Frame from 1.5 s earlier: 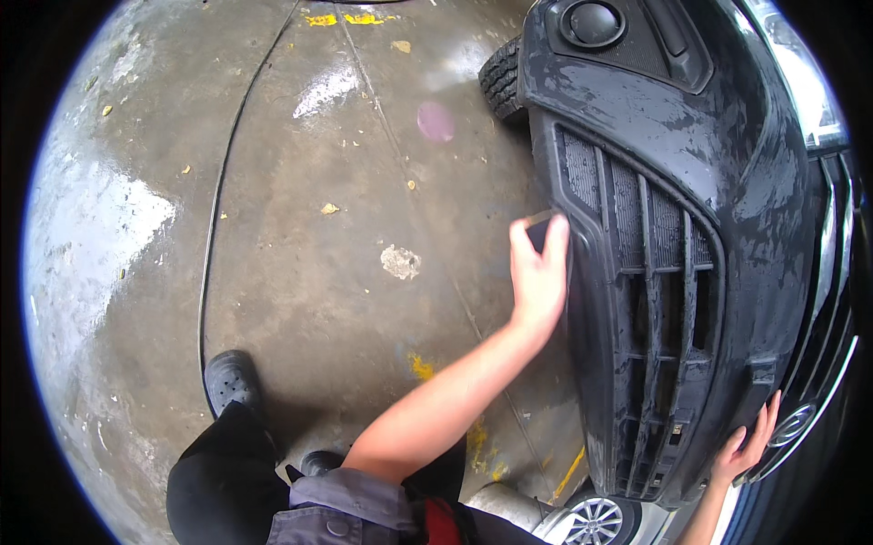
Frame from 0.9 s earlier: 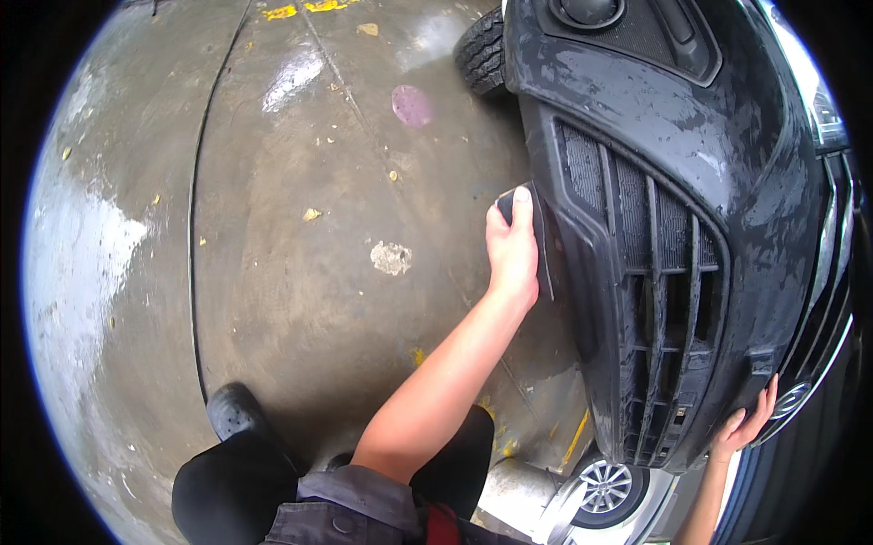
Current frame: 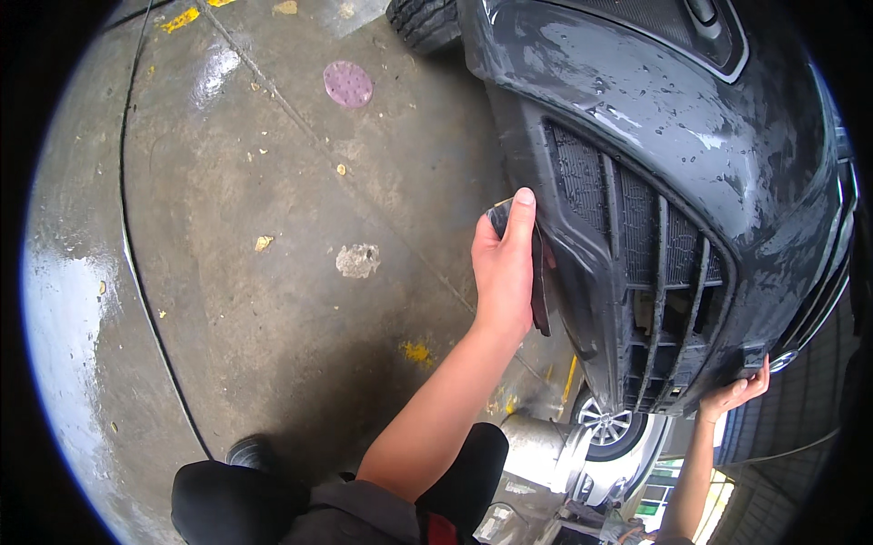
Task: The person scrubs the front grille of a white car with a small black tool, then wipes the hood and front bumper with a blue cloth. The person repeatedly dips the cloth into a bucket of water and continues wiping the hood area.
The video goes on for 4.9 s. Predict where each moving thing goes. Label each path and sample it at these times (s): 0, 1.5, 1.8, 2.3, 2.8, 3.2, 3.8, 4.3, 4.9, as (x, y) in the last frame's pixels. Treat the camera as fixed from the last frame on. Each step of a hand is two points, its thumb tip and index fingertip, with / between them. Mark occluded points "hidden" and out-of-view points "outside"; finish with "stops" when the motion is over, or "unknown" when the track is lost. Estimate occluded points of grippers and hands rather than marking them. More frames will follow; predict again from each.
black sanding block with sandpaper: (516, 226) (523, 277) (440, 378) (476, 417) (497, 435) (527, 469) (479, 498) (504, 506) outside
left hand: (522, 188)/(525, 213) (543, 267)/(533, 267) (461, 369)/(456, 369) (486, 412)/(485, 411) (494, 408)/(495, 399) (539, 438)/(541, 432) (688, 406)/(712, 408) (667, 409)/(675, 400) (670, 445)/(659, 416)
right hand: (745, 382)/(767, 358) (736, 374)/(743, 358) (727, 374)/(742, 362) (479, 437)/(471, 416) (510, 446)/(507, 440) (530, 485)/(531, 463) (483, 509)/(483, 488) (505, 518)/(505, 504) outside

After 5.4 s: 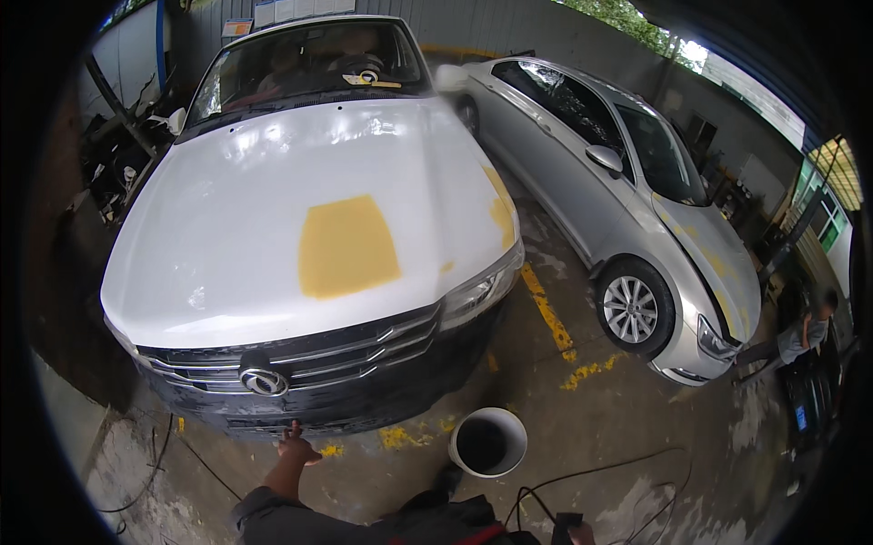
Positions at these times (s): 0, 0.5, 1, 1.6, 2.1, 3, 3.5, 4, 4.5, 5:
black sanding block with sandpaper: (567, 526) (601, 458) (587, 367) (541, 372) (512, 411) hidden hidden hidden hidden hidden
left hand: (321, 458)/(309, 444) (379, 438)/(373, 439) (485, 497)/(475, 501) (539, 453)/(536, 454) (468, 438)/(461, 445) (487, 426)/(483, 432) (488, 432)/(483, 433) (496, 436)/(491, 436) (495, 434)/(490, 433) (519, 431)/(503, 430)
right hand: (571, 523)/(570, 523) (605, 455)/(604, 454) (589, 361)/(589, 359) (541, 365)/(538, 362) (512, 415)/(498, 414) (474, 433)/(476, 442) (489, 428)/(472, 430) (499, 429)/(490, 432) (506, 433)/(494, 431) (508, 433)/(510, 431)

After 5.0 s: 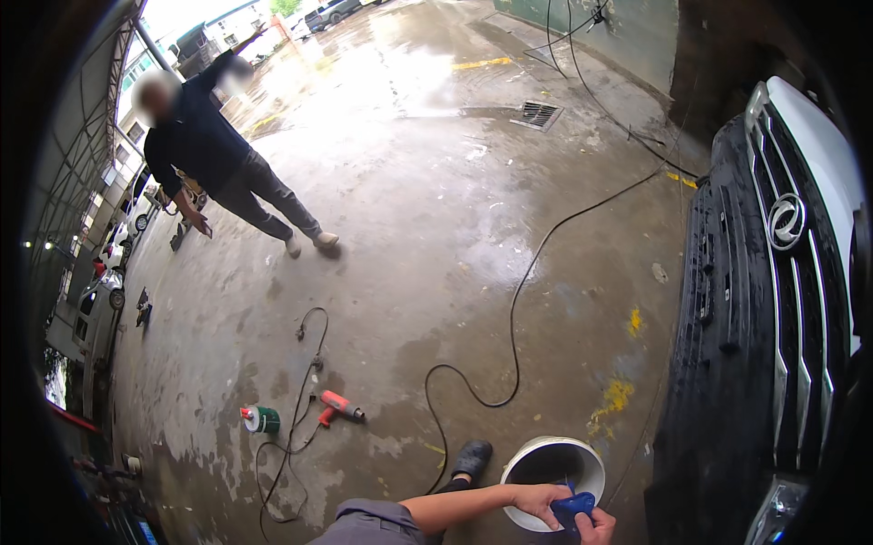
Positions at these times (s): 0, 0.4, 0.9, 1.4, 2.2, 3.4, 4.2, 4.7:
blue cloth: (573, 508) (579, 508) (572, 515) (555, 508) (543, 532) (547, 482) outside outside
left hand: (552, 527)/(571, 510) (562, 519)/(583, 491) (549, 510)/(564, 506) (535, 506)/(550, 501) (509, 517)/(531, 515) (481, 500)/(488, 495) outside unknown
right hand: (579, 514)/(575, 517) (585, 516)/(581, 523) (578, 524)/(579, 526) (577, 526)/(579, 527) outside (539, 476)/(537, 481) unknown

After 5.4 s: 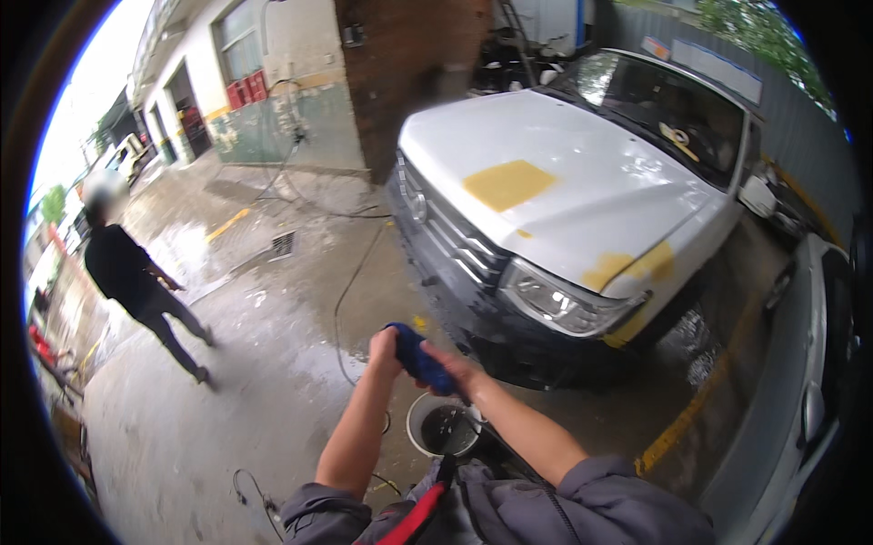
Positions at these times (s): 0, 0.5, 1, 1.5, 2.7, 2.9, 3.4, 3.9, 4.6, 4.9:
blue cloth: (419, 358) (404, 368) (416, 361) (413, 361) (409, 357) (415, 371) (396, 412) (406, 373) (415, 372) (414, 385)
left hand: (393, 327)/(403, 327) (372, 351)/(386, 312) (412, 345)/(405, 339) (381, 335)/(403, 332) (418, 352)/(406, 346) (415, 351)/(412, 346) (334, 379)/(365, 358) (415, 350)/(417, 349) (408, 344)/(412, 348) (363, 336)/(401, 353)
right hand: (425, 342)/(409, 360) (421, 357)/(399, 383) (417, 384)/(426, 379) (413, 351)/(400, 363) (428, 375)/(435, 367) (413, 390)/(431, 368) (400, 404)/(378, 426) (394, 394)/(401, 399) (419, 386)/(426, 365) (414, 377)/(399, 397)

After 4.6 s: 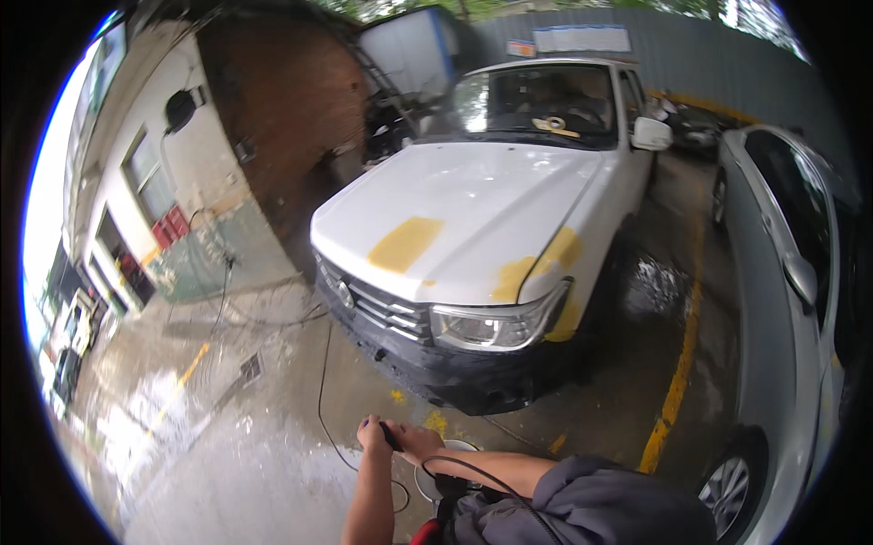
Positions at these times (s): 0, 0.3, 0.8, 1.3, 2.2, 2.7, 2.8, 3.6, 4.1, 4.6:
blue cloth: (389, 435) (375, 442) (375, 469) (408, 466) (505, 462) (422, 443) (364, 423) (216, 338) (238, 288) (250, 260)
left hand: (374, 413)/(379, 415) (325, 417)/(362, 421) (319, 463)/(336, 452) (398, 437)/(405, 437) (327, 530)/(324, 531) outside (269, 505)/(273, 507) (212, 343)/(213, 337) (226, 299)/(227, 294) (249, 254)/(250, 253)
right hand: (395, 445)/(393, 425) (371, 434)/(369, 457) (393, 458)/(367, 496) (410, 487)/(417, 484) (499, 477)/(514, 462) (409, 449)/(431, 443) (352, 431)/(374, 424) (222, 335)/(222, 331) (239, 274)/(246, 277) (253, 261)/(255, 257)

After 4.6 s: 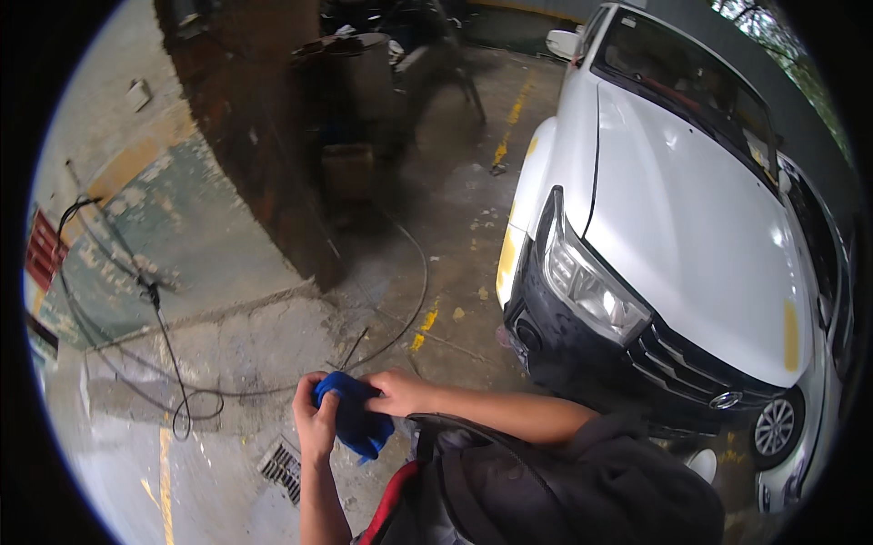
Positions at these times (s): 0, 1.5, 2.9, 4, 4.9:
blue cloth: (355, 413) (437, 135) (460, 126) (486, 126) (492, 151)
left hand: (334, 391)/(329, 382) (434, 123)/(437, 140) (458, 130)/(465, 144) (468, 118)/(474, 116) (489, 141)/(492, 145)
right hand: (366, 409)/(350, 385) (458, 127)/(452, 144) (468, 104)/(469, 112) (495, 140)/(503, 138) (493, 147)/(498, 152)

